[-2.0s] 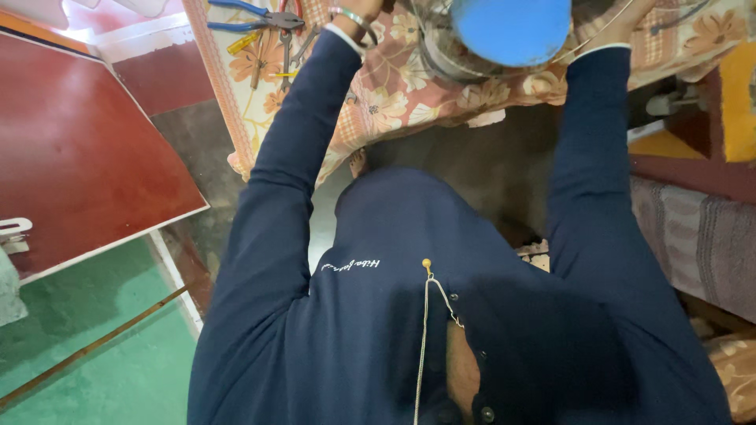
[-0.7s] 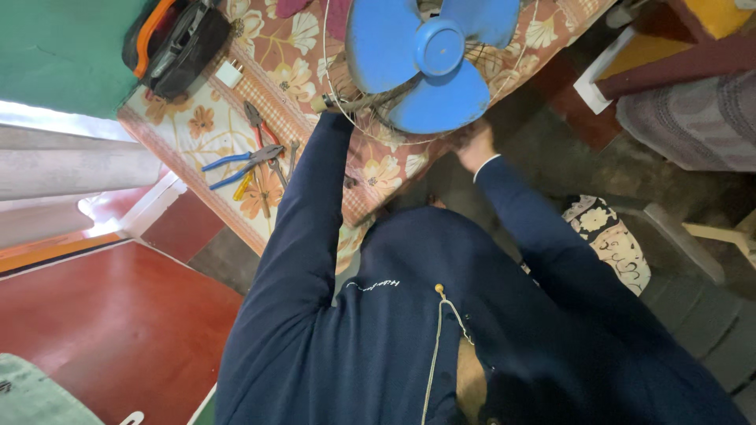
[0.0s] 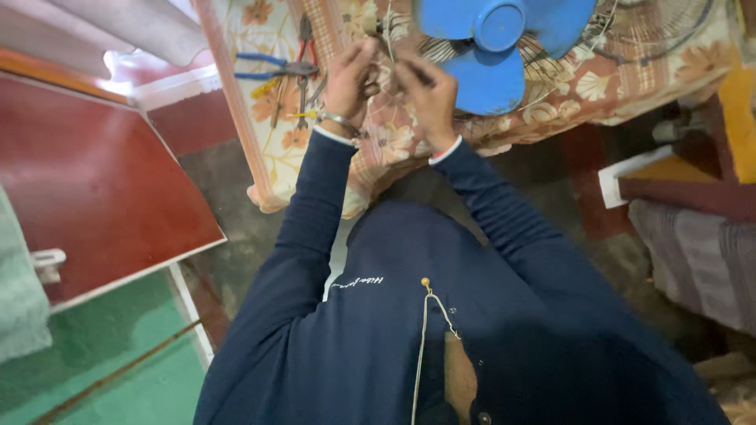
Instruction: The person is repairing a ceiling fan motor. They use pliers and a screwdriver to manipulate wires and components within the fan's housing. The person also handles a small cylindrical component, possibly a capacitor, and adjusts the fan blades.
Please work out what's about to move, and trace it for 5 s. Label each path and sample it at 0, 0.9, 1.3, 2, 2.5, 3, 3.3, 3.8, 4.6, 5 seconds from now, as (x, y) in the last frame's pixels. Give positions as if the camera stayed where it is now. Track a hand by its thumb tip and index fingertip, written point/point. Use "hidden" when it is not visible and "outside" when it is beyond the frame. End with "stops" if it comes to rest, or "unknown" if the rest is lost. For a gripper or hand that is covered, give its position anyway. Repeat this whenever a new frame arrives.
blue-bladed fan with wire guard: (499, 26) (513, 3) (514, 52) (502, 85) (508, 72) (512, 42) (505, 13) outside outside outside
left hand: (367, 48)/(372, 50) (377, 21)/(369, 11) (387, 61)/(383, 41) (372, 92)/(365, 71) (375, 81)/(368, 66) (381, 56)/(370, 43) (379, 24)/(371, 11) outside outside (401, 0)/outside
right hand: (399, 71)/(398, 61) (419, 36)/(416, 35) (415, 65)/(417, 61) (397, 88)/(399, 82) (403, 76)/(405, 69) (407, 55)/(408, 47) (407, 24)/(410, 8) outside outside outside

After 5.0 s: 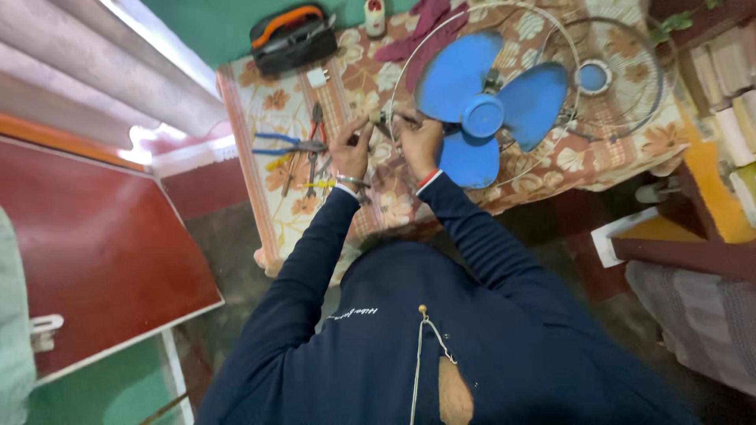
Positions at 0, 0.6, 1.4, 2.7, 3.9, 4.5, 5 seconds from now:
left hand: (370, 126)/(365, 117) (375, 141)/(362, 119) (396, 126)/(370, 120) stops

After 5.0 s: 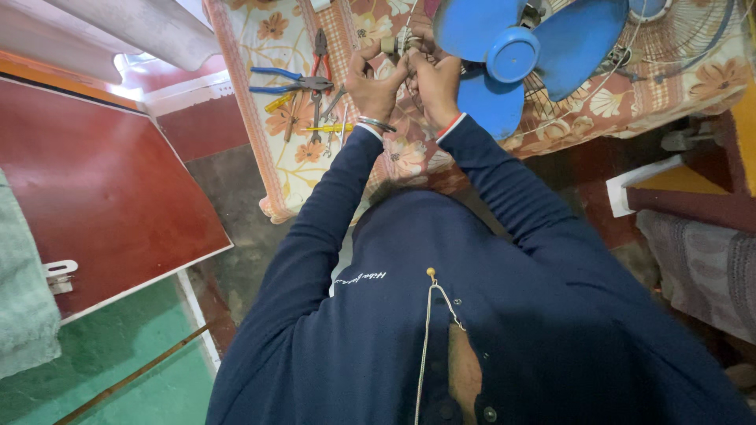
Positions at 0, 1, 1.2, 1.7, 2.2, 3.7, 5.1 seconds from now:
blue-bladed fan with wire guard: (512, 56) (515, 56) (514, 57) (496, 66) stops
left hand: (405, 59)/(381, 48) (406, 60)/(381, 46) (408, 63)/(380, 46) (334, 56)/(332, 52) (351, 69)/(349, 62) (338, 66)/(338, 62) (303, 43)/(300, 33)
right hand: (413, 53)/(415, 36) (417, 51)/(416, 38) (418, 56)/(417, 39) (401, 102)/(417, 69) (354, 132)/(355, 123) (365, 107)/(365, 101) (420, 43)/(376, 28)

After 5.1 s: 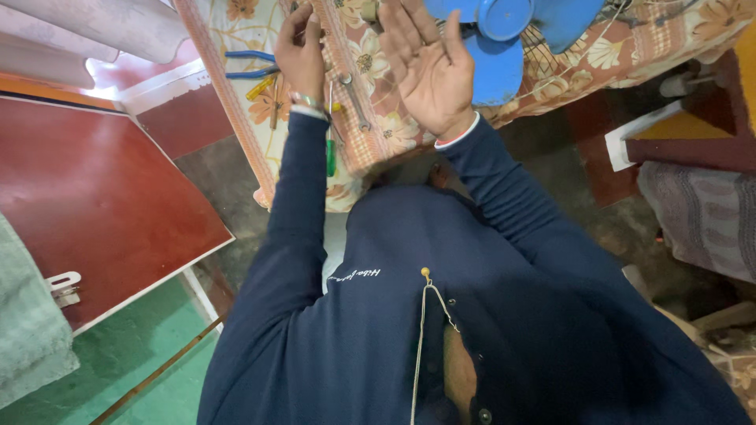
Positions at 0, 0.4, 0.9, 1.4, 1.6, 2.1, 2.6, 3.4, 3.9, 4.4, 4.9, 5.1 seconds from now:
blue-bladed fan with wire guard: (506, 15) (506, 15) (506, 15) (506, 15) (506, 15) (506, 15) (506, 15) (506, 15) (506, 15) (506, 15) (543, 11) (545, 13)
small metal nut: hidden (428, 79) (436, 80) (462, 81) (470, 83) (469, 88) hidden hidden hidden hidden hidden hidden
left hand: (313, 21)/(308, 10) (330, 41)/(331, 39) (360, 56)/(354, 51) (320, 88)/(377, 27) (331, 90)/(384, 38) (444, 103)/(438, 88) (461, 113)/(454, 108) (472, 81)/(468, 64) (461, 74)/(453, 64) (432, 42)/(438, 50) (400, 25)/(394, 13) (400, 23)/(394, 3)
right hand: (455, 13)/outside (459, 28)/(415, 0) (496, 30)/(432, 1) (531, 33)/(469, 13) (542, 44)/(481, 22) (531, 51)/(470, 21) (515, 63)/(463, 44) (541, 30)/(463, 15) (514, 24)/(441, 21) (446, 53)/(442, 36) (445, 30)/(447, 21) (443, 23)/(446, 14)

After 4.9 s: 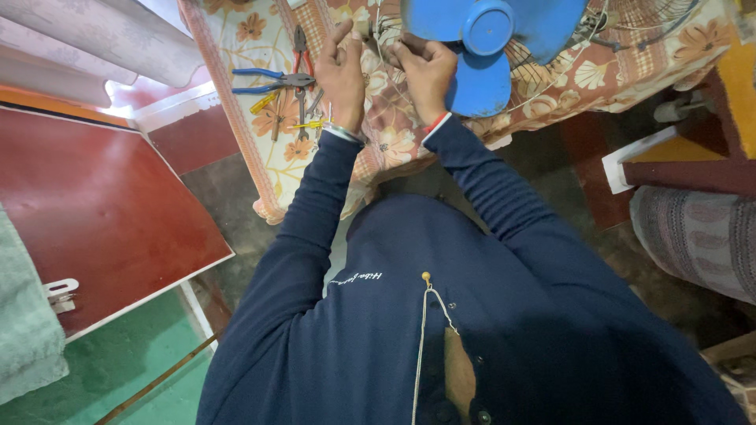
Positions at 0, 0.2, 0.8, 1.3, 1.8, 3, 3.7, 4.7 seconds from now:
right hand: (400, 45)/(402, 38) (399, 40)/(402, 31) (393, 26)/(394, 18) (395, 27)/(396, 16) (396, 25)/(395, 16) (391, 35)/(394, 34) stops

